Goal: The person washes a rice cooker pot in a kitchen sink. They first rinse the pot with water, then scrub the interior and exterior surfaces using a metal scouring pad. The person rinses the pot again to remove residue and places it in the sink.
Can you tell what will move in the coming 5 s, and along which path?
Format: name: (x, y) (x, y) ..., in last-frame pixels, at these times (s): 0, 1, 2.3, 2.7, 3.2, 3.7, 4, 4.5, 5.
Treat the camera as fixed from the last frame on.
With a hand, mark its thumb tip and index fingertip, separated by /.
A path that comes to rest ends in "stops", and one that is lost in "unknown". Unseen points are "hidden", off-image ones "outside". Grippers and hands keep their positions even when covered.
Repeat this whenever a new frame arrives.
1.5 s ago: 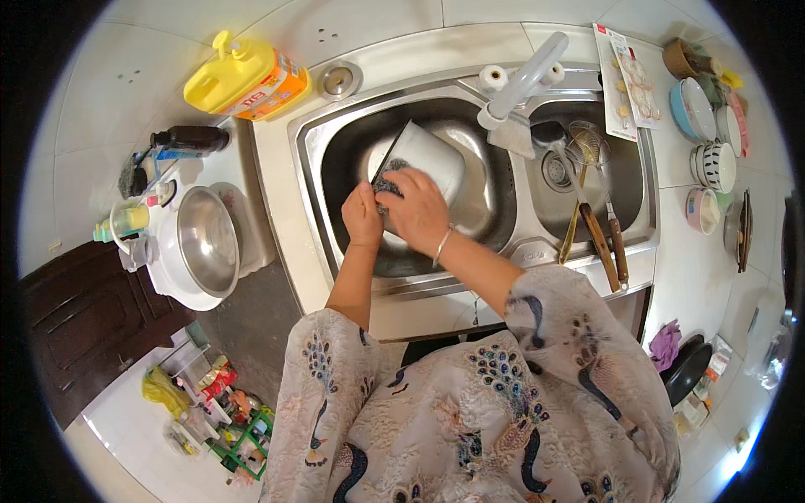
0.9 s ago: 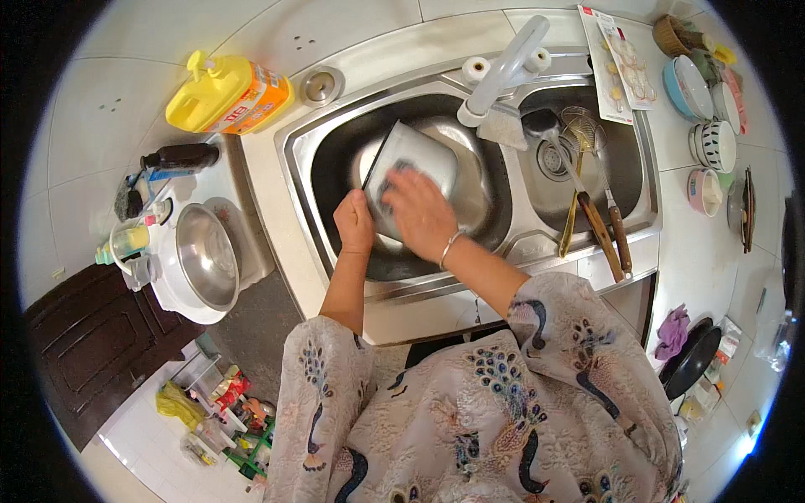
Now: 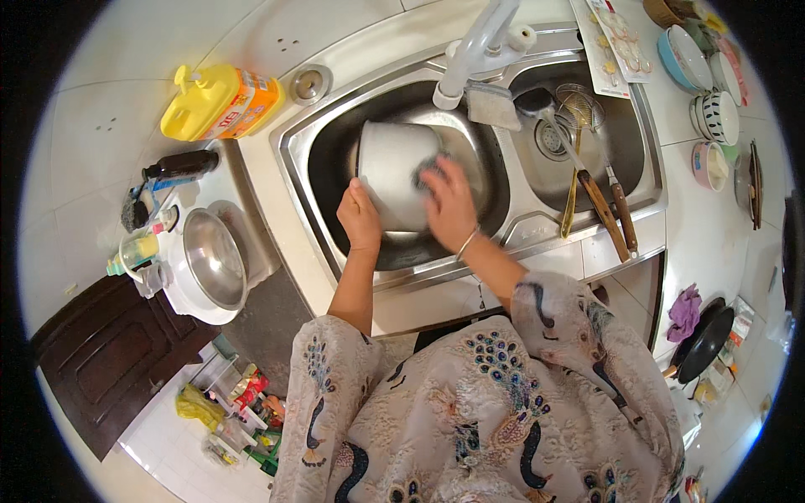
silver rice cooker pot: (399, 175) (405, 198) (417, 187) (416, 184) (413, 177) (413, 194) (414, 196) (411, 198) (406, 190)
metal scouring pad: (430, 174) (409, 155) (389, 200) (388, 202) (380, 193) (397, 166) (399, 172) (415, 183) (422, 168)
left hand: (356, 180)/(364, 202) (362, 193)/(366, 198) (368, 184)/(371, 198) (367, 182)/(373, 198) (349, 189)/(378, 198) (371, 202)/(385, 208) (374, 201)/(388, 213) (376, 205)/(390, 217) (366, 164)/(370, 178)
right hand: (431, 195)/(430, 173) (412, 157)/(410, 148) (393, 220)/(394, 213) (387, 223)/(388, 218) (380, 211)/(378, 204) (407, 172)/(400, 161) (408, 182)/(402, 172) (421, 199)/(412, 176) (425, 185)/(420, 165)

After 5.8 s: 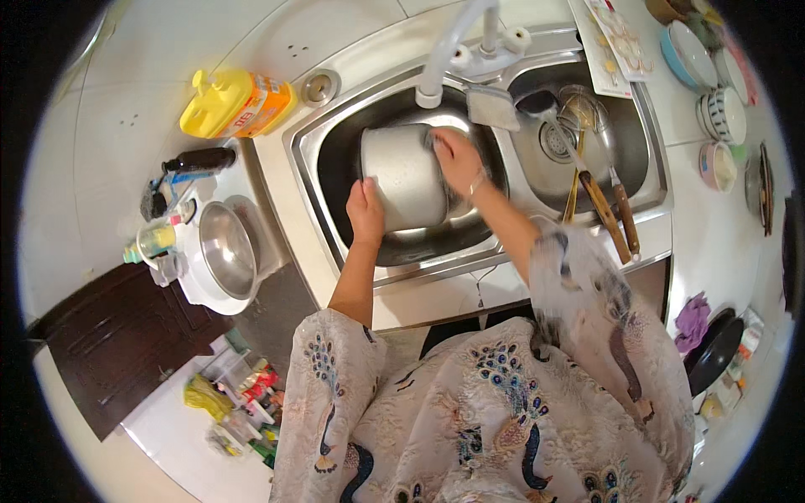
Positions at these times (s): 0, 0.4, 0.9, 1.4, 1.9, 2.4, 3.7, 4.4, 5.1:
silver rice cooker pot: (404, 177) (404, 176) (406, 173) (403, 171) (404, 171) (403, 168) (402, 173) (419, 170) (419, 173)
metal scouring pad: (434, 141) (389, 127) (390, 126) (385, 156) (389, 142) (389, 168) (399, 200) (427, 185) (395, 124)
left hand: (368, 181)/(372, 194) (368, 190)/(370, 202) (368, 188)/(373, 198) (364, 183)/(373, 194) (368, 178)/(375, 190) (367, 184)/(374, 199) (355, 132)/(371, 148) (390, 185)/(391, 187) (381, 174)/(387, 183)
right hand: (438, 144)/(432, 132) (391, 131)/(391, 122) (388, 129)/(388, 123) (384, 175)/(379, 172) (390, 156)/(388, 147) (394, 178)/(385, 169) (409, 223)/(389, 215) (426, 209)/(410, 195) (399, 124)/(400, 122)

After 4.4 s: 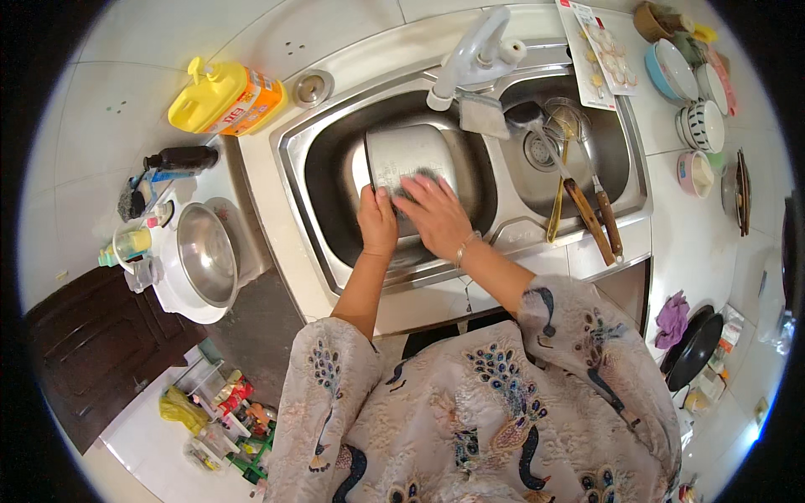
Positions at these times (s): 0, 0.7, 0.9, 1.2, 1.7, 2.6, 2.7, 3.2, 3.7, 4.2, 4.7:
silver rice cooker pot: (410, 174) (410, 177) (411, 181) (411, 177) (413, 171) (378, 209) (379, 207) (413, 187) (416, 185) (423, 188) (428, 173)
metal scouring pad: (419, 189) (387, 127) (384, 136) (380, 145) (393, 203) (455, 179) (458, 175) (464, 153) (393, 143) (407, 140) (398, 184)
left hand: (381, 188)/(381, 190) (372, 176)/(377, 186) (370, 171)/(377, 182) (368, 167)/(377, 178) (361, 166)/(378, 173) (424, 184)/(405, 170) (429, 180)/(406, 169) (384, 199)/(387, 197) (362, 184)/(381, 183) (368, 186)/(385, 183) (363, 188)/(390, 182)
right hand: (417, 213)/(402, 198) (391, 128)/(392, 126) (391, 150)/(383, 140) (392, 155)/(382, 148) (404, 229)/(393, 225) (449, 163)/(447, 154) (455, 159)/(454, 151) (471, 137)/(462, 125) (396, 145)/(393, 143) (400, 146)/(404, 141) (403, 215)/(397, 208)

